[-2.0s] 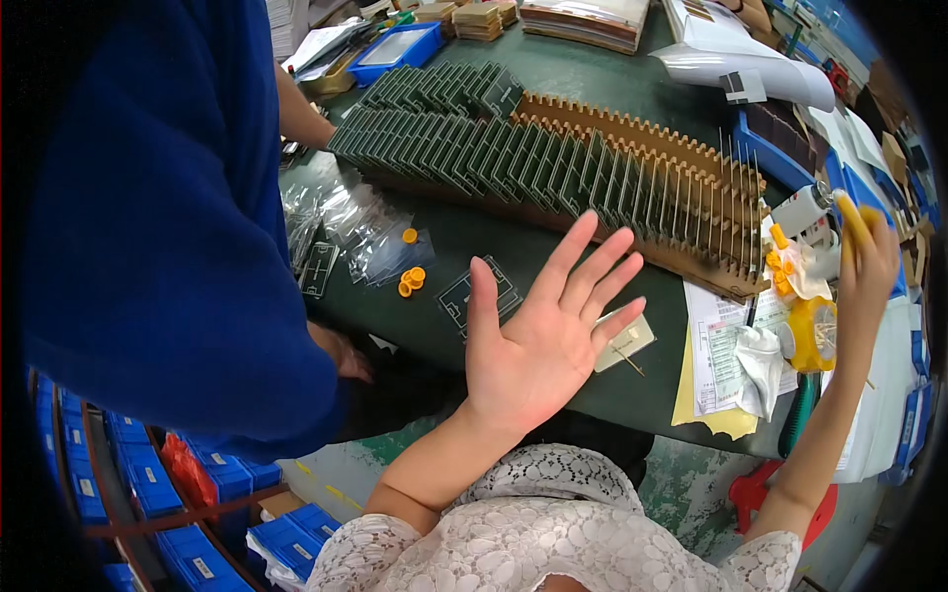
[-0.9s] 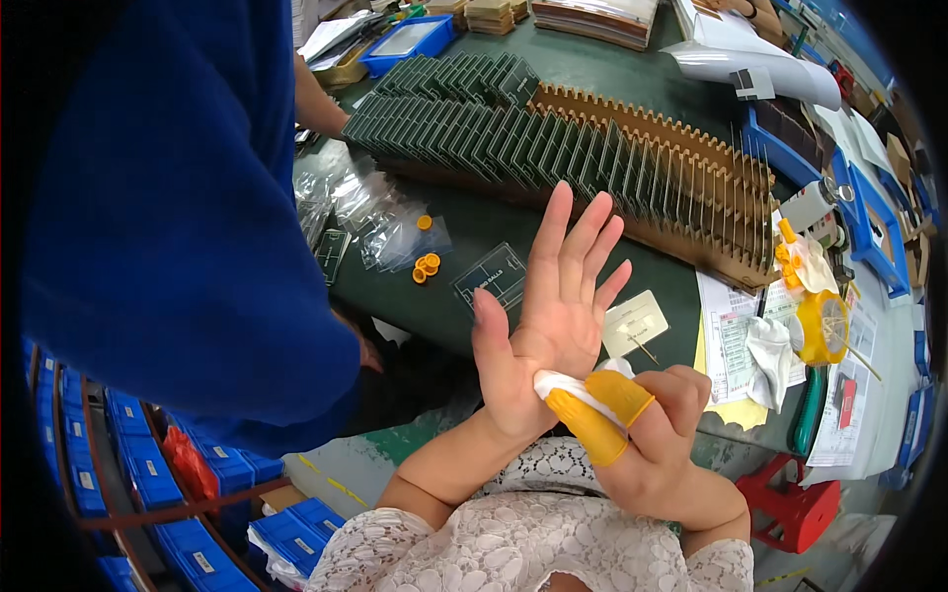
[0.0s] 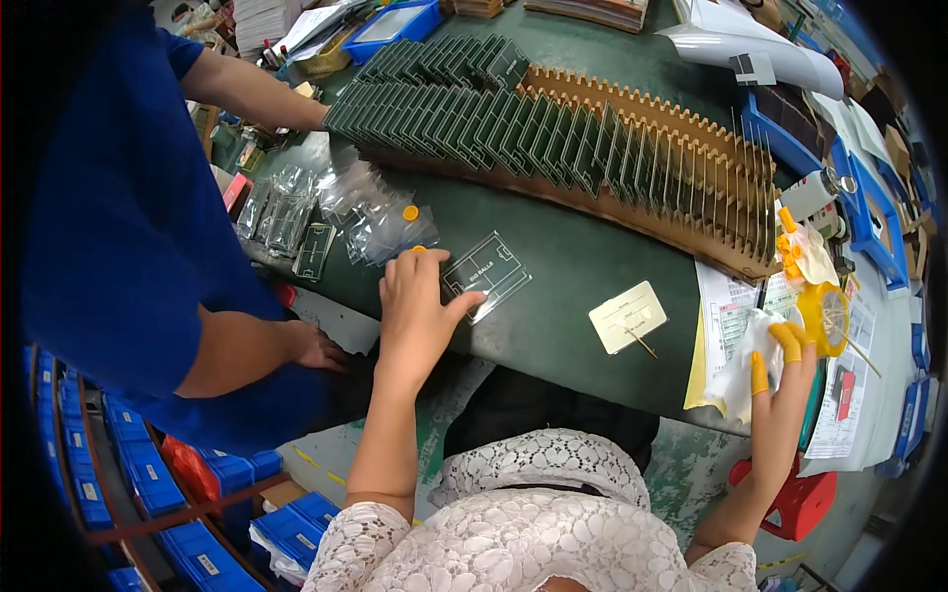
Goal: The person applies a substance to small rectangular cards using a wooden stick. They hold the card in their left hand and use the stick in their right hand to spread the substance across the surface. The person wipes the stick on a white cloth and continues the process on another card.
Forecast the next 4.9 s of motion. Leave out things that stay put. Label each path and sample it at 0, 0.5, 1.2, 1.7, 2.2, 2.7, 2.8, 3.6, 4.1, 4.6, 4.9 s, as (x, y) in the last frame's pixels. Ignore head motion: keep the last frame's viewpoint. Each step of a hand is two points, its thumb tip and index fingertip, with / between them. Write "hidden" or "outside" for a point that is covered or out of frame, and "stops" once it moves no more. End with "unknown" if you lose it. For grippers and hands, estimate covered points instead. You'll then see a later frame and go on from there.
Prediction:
white wiping cloth: (738, 370) (726, 342) stops
green card with metallic back: (487, 274) (486, 273) (524, 337) (442, 324) (378, 327) (419, 322) (426, 323) (445, 315) (441, 316) (436, 304) (409, 265)
clear plastic sleeve: (487, 274) (489, 270) (532, 327) (509, 235) (458, 265) (418, 257) stops
left hand: (476, 295)/(446, 258) (488, 297)/(454, 266) (527, 341)/(520, 324) (440, 349)/(422, 319) (378, 342)/(369, 334) (423, 331)/(409, 322) (426, 332)/(412, 323) (418, 341)/(402, 336) (430, 338)/(417, 333) (422, 323)/(396, 312) (416, 276)/(380, 238)
right hand: (763, 361)/(779, 330) (725, 346)/(741, 305) (570, 333)/(565, 297) (550, 231)/(541, 192) (478, 240)/(457, 202) (473, 319)/(451, 292) (477, 314)/(458, 294) (485, 304)/(472, 275) (500, 315)/(488, 270) (508, 302)/(489, 277) (486, 289)/(464, 263)

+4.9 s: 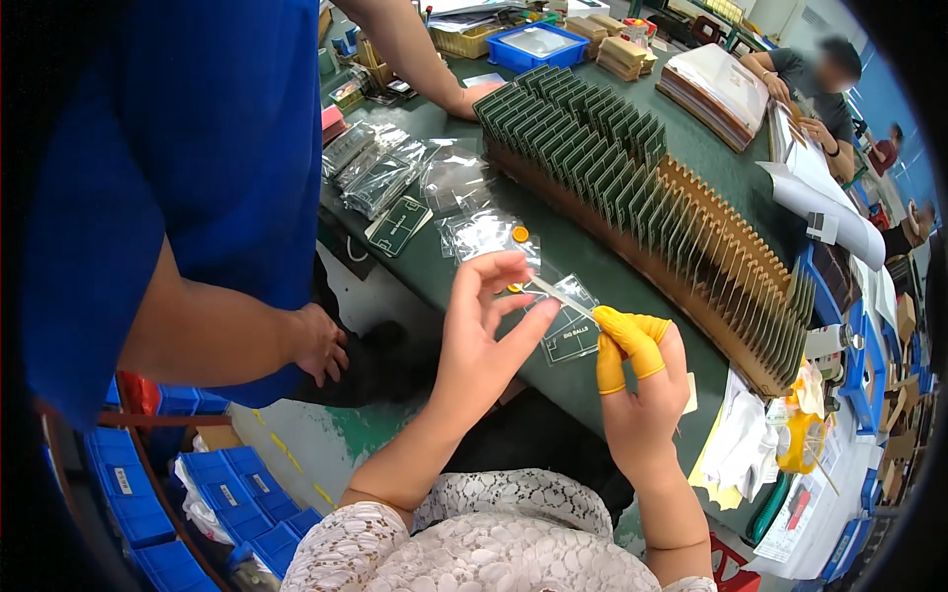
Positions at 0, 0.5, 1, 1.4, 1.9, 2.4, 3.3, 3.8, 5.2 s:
green card with metallic back: (561, 297) (579, 281) (577, 280) (564, 276) (555, 271) (580, 307) (636, 366) (681, 370) (600, 441)
left hand: (547, 306)/(522, 255) (564, 272)/(544, 235) (557, 256)/(546, 235) (552, 263)/(539, 236) (533, 245)/(539, 232) (582, 336)/(533, 241) (634, 423)/(586, 317) (577, 367)/(544, 289) (603, 463)/(628, 421)
right hand: (604, 342)/(607, 315) (597, 333)/(608, 308) (596, 333)/(600, 300) (567, 337)/(581, 300) (559, 341)/(574, 302) (597, 352)/(610, 329) (608, 358)/(629, 340) (635, 372)/(642, 344) (592, 476)/(581, 465)

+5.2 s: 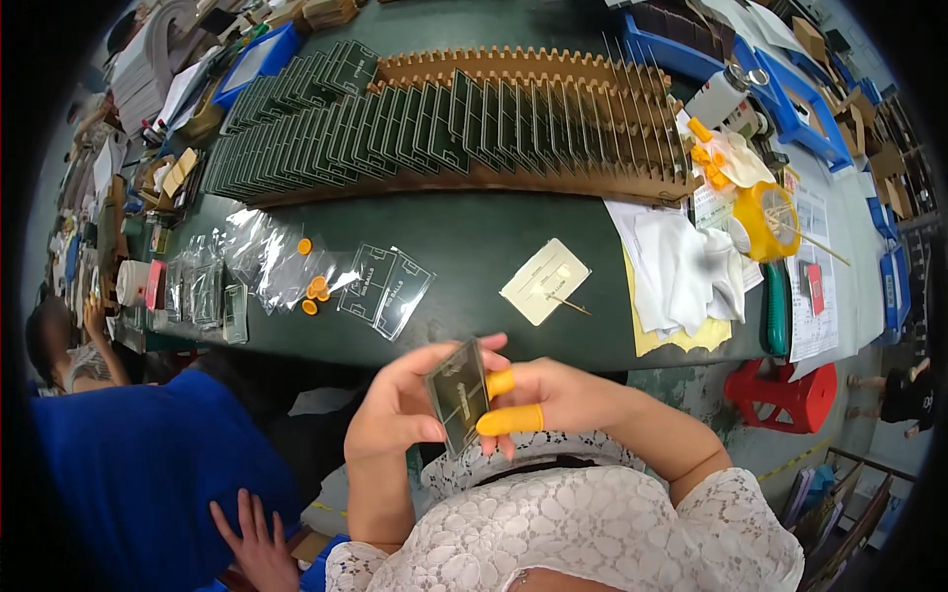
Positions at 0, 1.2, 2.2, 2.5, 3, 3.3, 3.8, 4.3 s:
green card with metallic back: (458, 397) (444, 361) (463, 369) (472, 368) (485, 364) (490, 360) (504, 367) (513, 370)
small wooden stick: (569, 303) (559, 300) (572, 293) (562, 295) (558, 294) (562, 294) (573, 304) (529, 340)
left hand: (435, 437)/(481, 355) (432, 366)/(451, 322) (461, 378)/(467, 337) (473, 379)/(476, 336) (485, 378)/(484, 334) (493, 379)/(487, 330) (502, 379)/(501, 323) (512, 385)/(501, 323)
right hand: (487, 428)/(470, 422) (585, 308)/(593, 300) (588, 313)/(591, 298) (584, 313)/(587, 296) (584, 308)/(586, 294) (585, 310)/(590, 295) (583, 324)/(588, 302) (540, 362)/(537, 326)

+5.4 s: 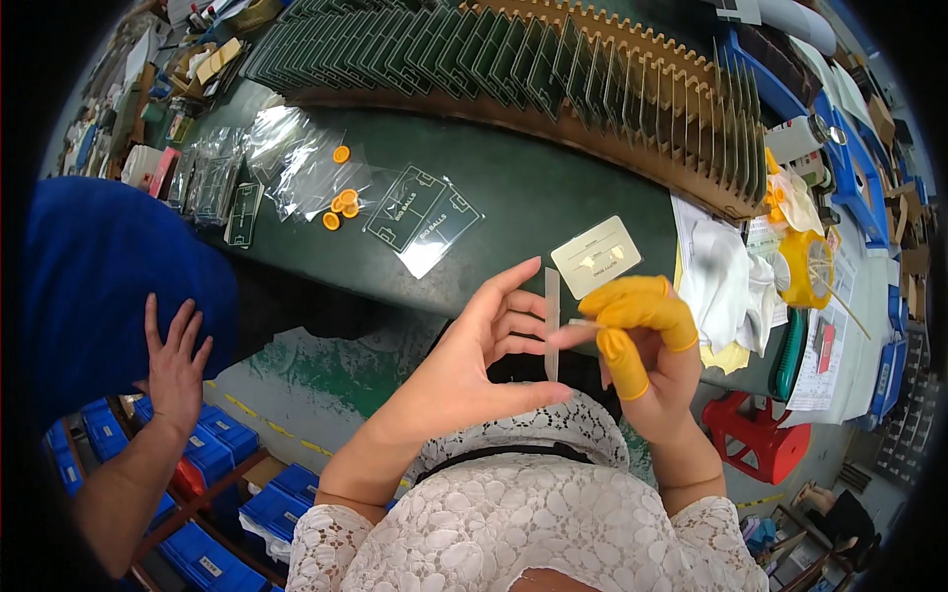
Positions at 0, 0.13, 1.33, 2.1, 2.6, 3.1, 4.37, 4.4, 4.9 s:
green card with metallic back: (552, 324) (556, 333) (547, 325) (548, 325) (548, 325) hidden (505, 309) (504, 309) (534, 316)
small wooden stick: (584, 323) (598, 273) (588, 319) (585, 316) (583, 320) (584, 319) (606, 274) (605, 274) (600, 306)
left hand: (560, 405)/(540, 263) (561, 411)/(540, 267) (549, 379)/(533, 266) stops
right hand: (599, 344)/(604, 313) (631, 307)/(630, 281) (610, 337)/(624, 314) (607, 334)/(623, 309) (605, 338)/(623, 311) (604, 339)/(622, 312) (621, 290)/(637, 280) (621, 290)/(637, 280) (617, 324)/(631, 300)

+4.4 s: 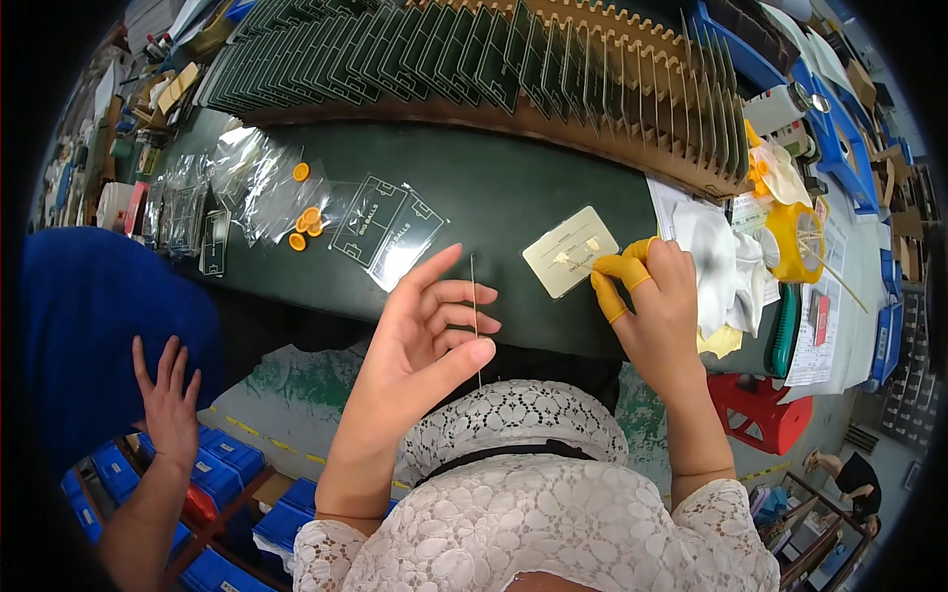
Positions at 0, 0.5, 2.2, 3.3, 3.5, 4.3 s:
green card with metallic back: (476, 318) (508, 323) hidden hidden (517, 329) hidden
small wooden stick: (584, 268) (577, 305) (555, 325) stops
left hand: (482, 348)/(459, 254) (517, 377)/(489, 265) unknown
right hand: (601, 283)/(617, 272) (598, 322)/(609, 297) (585, 345)/(596, 314) unknown

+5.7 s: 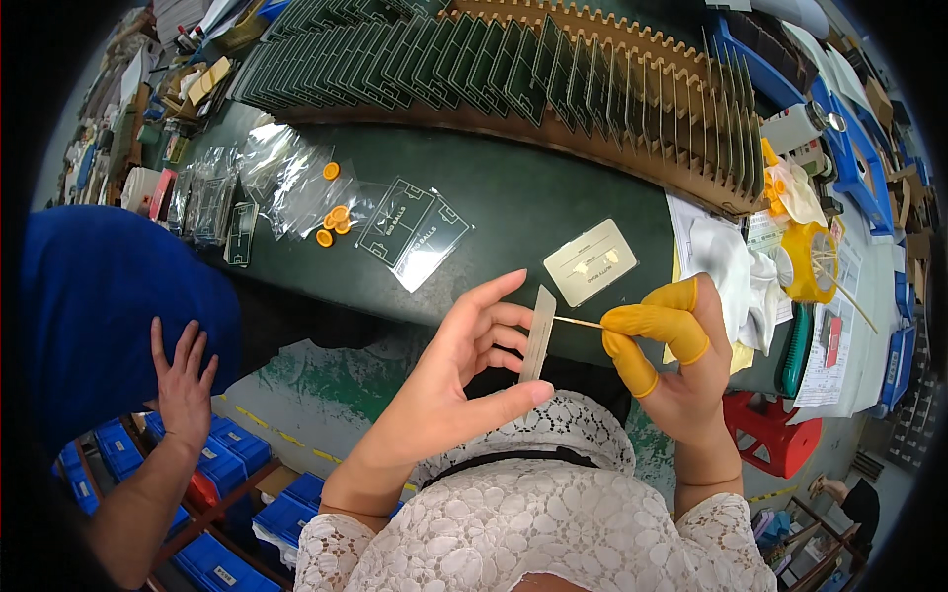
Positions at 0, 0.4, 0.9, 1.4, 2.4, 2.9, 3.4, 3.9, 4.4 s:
small wooden stick: (578, 321) (573, 327) (577, 329) (578, 324) (605, 273) (582, 321) (579, 320) (580, 323) (577, 334)
left hand: (544, 394)/(524, 277) (542, 395)/(523, 276) (544, 396)/(523, 276) (544, 396)/(523, 277) (530, 381)/(507, 269) unknown
right hand: (603, 343)/(618, 313) (602, 350)/(614, 320) (603, 348)/(617, 322) (606, 344)/(621, 316) (625, 294)/(634, 278) (610, 340)/(620, 314) (608, 340)/(619, 312) (607, 342)/(619, 315) (606, 348)/(617, 320)

